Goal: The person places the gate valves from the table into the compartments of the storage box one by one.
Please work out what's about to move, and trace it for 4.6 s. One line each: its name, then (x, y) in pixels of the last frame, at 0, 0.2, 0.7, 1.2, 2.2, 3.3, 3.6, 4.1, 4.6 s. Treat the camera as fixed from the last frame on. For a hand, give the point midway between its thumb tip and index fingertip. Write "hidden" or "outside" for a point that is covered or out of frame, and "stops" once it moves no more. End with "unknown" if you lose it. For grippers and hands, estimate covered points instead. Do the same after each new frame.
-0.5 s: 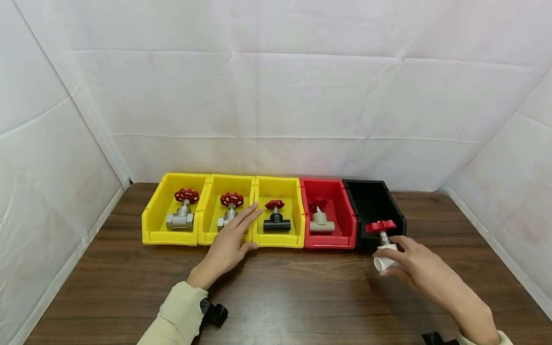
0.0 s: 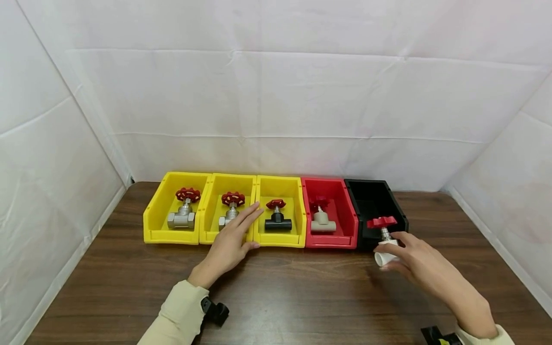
white gate valve with red handle: (386, 241) (387, 239) (383, 235) (380, 227) (379, 220) (374, 215) stops
right hand: (378, 256) (378, 253) (375, 249) (373, 240) (369, 232) (365, 225) stops

